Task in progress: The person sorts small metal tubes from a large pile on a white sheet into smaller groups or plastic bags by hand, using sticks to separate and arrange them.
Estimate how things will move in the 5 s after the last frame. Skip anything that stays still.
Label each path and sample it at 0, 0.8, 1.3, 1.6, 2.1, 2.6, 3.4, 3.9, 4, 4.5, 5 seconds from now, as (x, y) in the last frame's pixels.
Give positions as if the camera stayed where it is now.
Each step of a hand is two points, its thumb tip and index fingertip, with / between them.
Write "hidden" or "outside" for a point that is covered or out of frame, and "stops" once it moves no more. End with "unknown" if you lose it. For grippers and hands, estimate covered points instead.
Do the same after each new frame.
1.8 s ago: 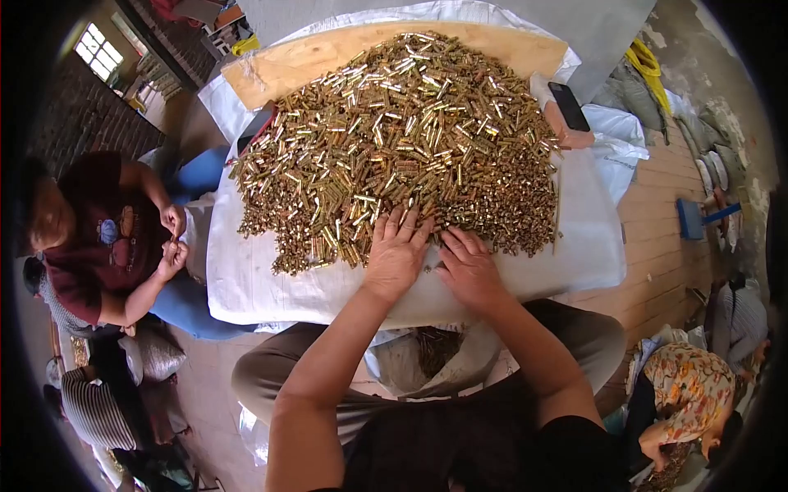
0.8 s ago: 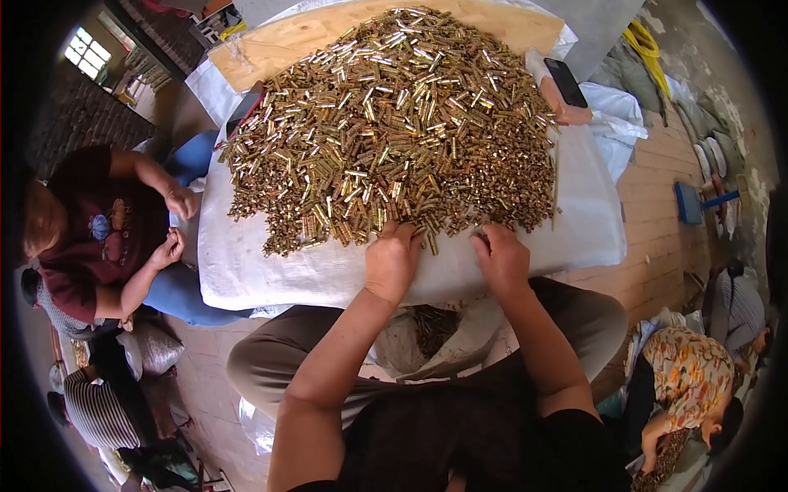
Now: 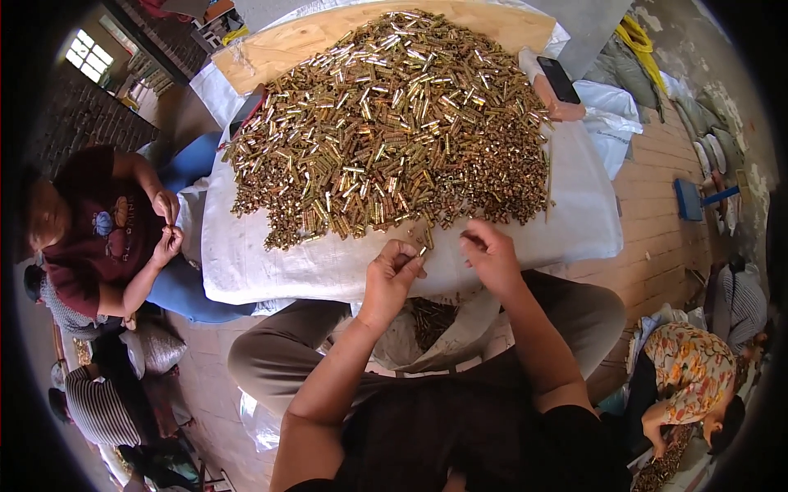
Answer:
small brass tube: (421, 251) (425, 281) (435, 285) (437, 287) (429, 287) hidden hidden hidden hidden hidden hidden
small brass tube: hidden hidden hidden hidden hidden hidden (433, 250) (438, 281) stops
left hand: (420, 261)/(416, 259) (429, 284)/(425, 278) (437, 297)/(438, 294) (435, 298)/(438, 293) (431, 296)/(434, 295) (426, 237)/(416, 231) (432, 258)/(426, 256) (434, 290)/(435, 285) stops
right hand: (464, 238)/(469, 228) (439, 282)/(439, 282) (442, 275)/(441, 282) (440, 278)/(443, 286) (432, 289)/(443, 289) (442, 231)/(459, 225) (451, 243)/(453, 237) (450, 277)/(446, 278) stops

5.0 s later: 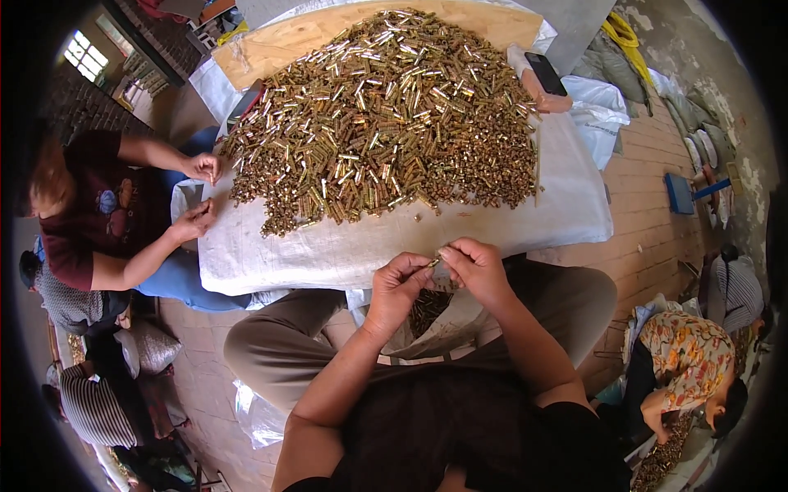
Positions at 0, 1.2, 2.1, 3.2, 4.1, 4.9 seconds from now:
left hand: (429, 271)/(431, 267) (401, 219)/(399, 211) (429, 260)/(428, 257) (394, 231)/(389, 223) (426, 258)/(425, 257) (423, 261)/(426, 262)
right hand: (443, 252)/(443, 260) (434, 220)/(446, 214) (438, 239)/(443, 252) (417, 225)/(427, 224) (440, 240)/(437, 245) (433, 254)/(446, 255)

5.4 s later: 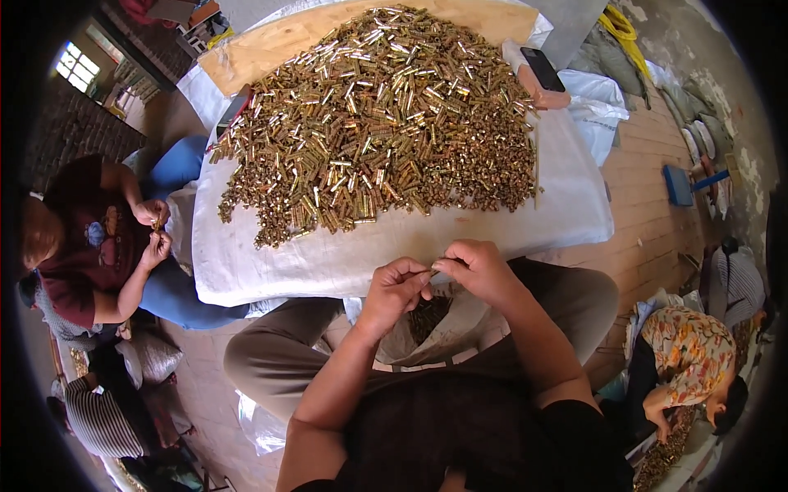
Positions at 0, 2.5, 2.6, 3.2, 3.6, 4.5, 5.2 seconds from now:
small brass tube: hidden (429, 286) (429, 285) (418, 271) hidden hidden hidden
small brass tube: hidden hidden hidden hidden hidden (416, 235) (430, 272)
left hand: (427, 274)/(429, 276) (419, 291)/(425, 292) (420, 290)/(425, 292) (412, 269)/(416, 272) (410, 267)/(412, 269) (406, 240)/(407, 231) (425, 282)/(429, 277)
right hand: (438, 265)/(449, 264) (435, 275)/(441, 283) (433, 276)/(442, 281) (424, 270)/(428, 267) (439, 238)/(446, 231) (435, 225)/(440, 227) (438, 261)/(439, 269)

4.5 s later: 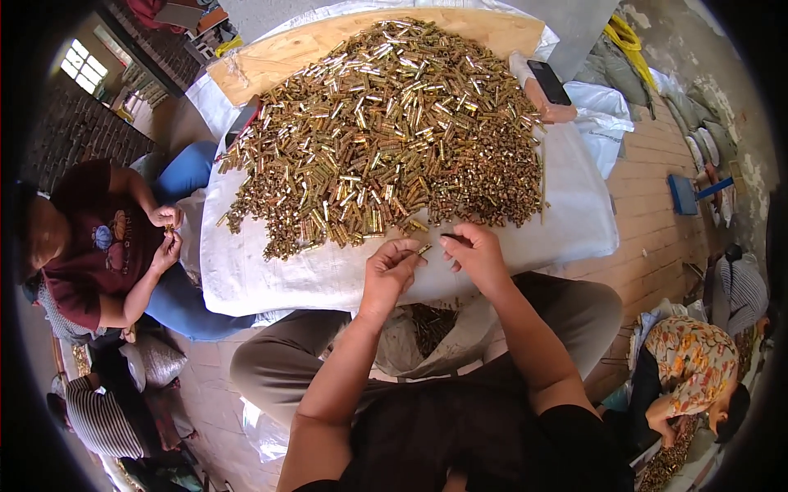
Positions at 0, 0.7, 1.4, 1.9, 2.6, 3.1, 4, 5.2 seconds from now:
small brass tube: (424, 250) (438, 287) (431, 292) hidden hidden hidden hidden hidden
left hand: (414, 255)/(415, 245) (432, 297)/(436, 292) (430, 304)/(432, 298) (416, 226)/(421, 216) (433, 282)/(434, 274) (437, 293)/(440, 290) (416, 229)/(417, 218) (425, 269)/(430, 263)
right hand: (442, 239)/(448, 242) (446, 276)/(446, 284) (435, 288)/(448, 287) (439, 233)/(448, 225) (448, 264)/(446, 270) (450, 274)/(452, 284) (433, 224)/(437, 219) (446, 258)/(444, 262)

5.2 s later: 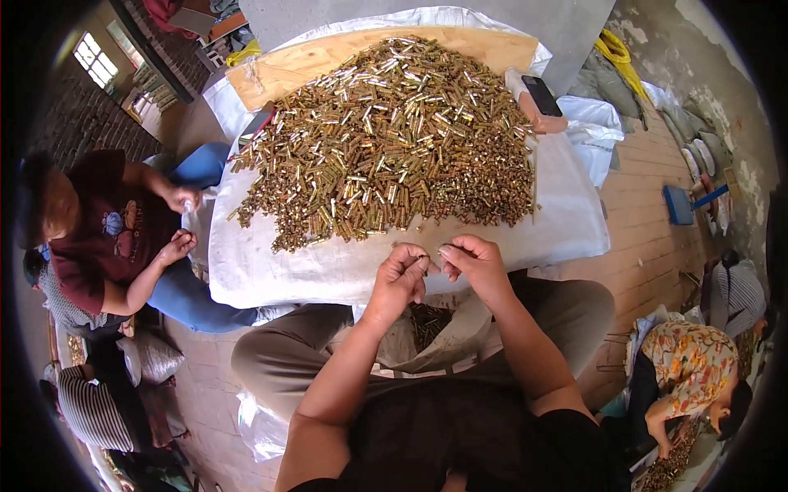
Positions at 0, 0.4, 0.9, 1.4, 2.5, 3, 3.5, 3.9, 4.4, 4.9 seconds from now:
small brass tube: (427, 258) (426, 278) (428, 280) hidden hidden hidden hidden hidden hidden hidden
small brass tube: hidden hidden hidden hidden (433, 256) (439, 267) (435, 274) hidden hidden hidden
left hand: (424, 261)/(429, 256) (425, 288)/(425, 279) (424, 289)/(424, 287) (422, 288)/(423, 286) (428, 265)/(428, 261) (434, 277)/(435, 274) (432, 281)/(434, 278) (417, 275)/(412, 269) (388, 230)/(384, 225) (430, 273)/(427, 269)
right hand: (444, 250)/(442, 255) (432, 267)/(432, 274) (431, 274)/(440, 275) (423, 277)/(434, 276) (445, 247)/(440, 252) (447, 253)/(448, 263) (438, 266)/(452, 273) (419, 241)/(425, 238) (421, 243)/(424, 237) (441, 255)/(442, 264)

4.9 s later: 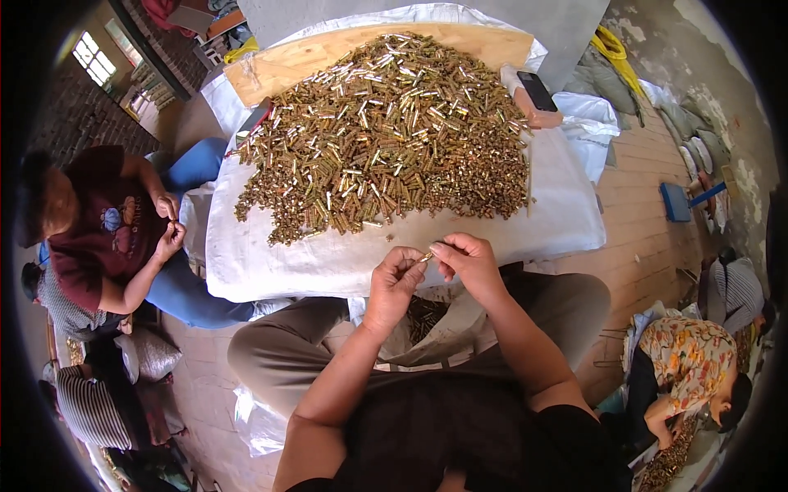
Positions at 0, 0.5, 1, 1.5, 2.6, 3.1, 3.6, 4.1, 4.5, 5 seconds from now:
small brass tube: hidden hidden hidden hidden hidden hidden hidden hidden (398, 233) (424, 252)
left hand: (424, 265)/(422, 261) (427, 269)/(428, 270) (427, 270)/(428, 271) (386, 254)/(387, 250) (429, 275)/(429, 271) (423, 276)/(424, 277) (409, 203)/(410, 195) (407, 241)/(401, 227) (398, 240)/(393, 234) (414, 257)/(414, 250)
right hand: (436, 247)/(436, 256) (438, 252)/(443, 262) (433, 260)/(441, 266) (399, 246)/(407, 241) (438, 260)/(441, 268) (424, 271)/(436, 274) (427, 224)/(437, 218) (435, 225)/(444, 217) (433, 224)/(445, 220) (436, 241)/(431, 245)

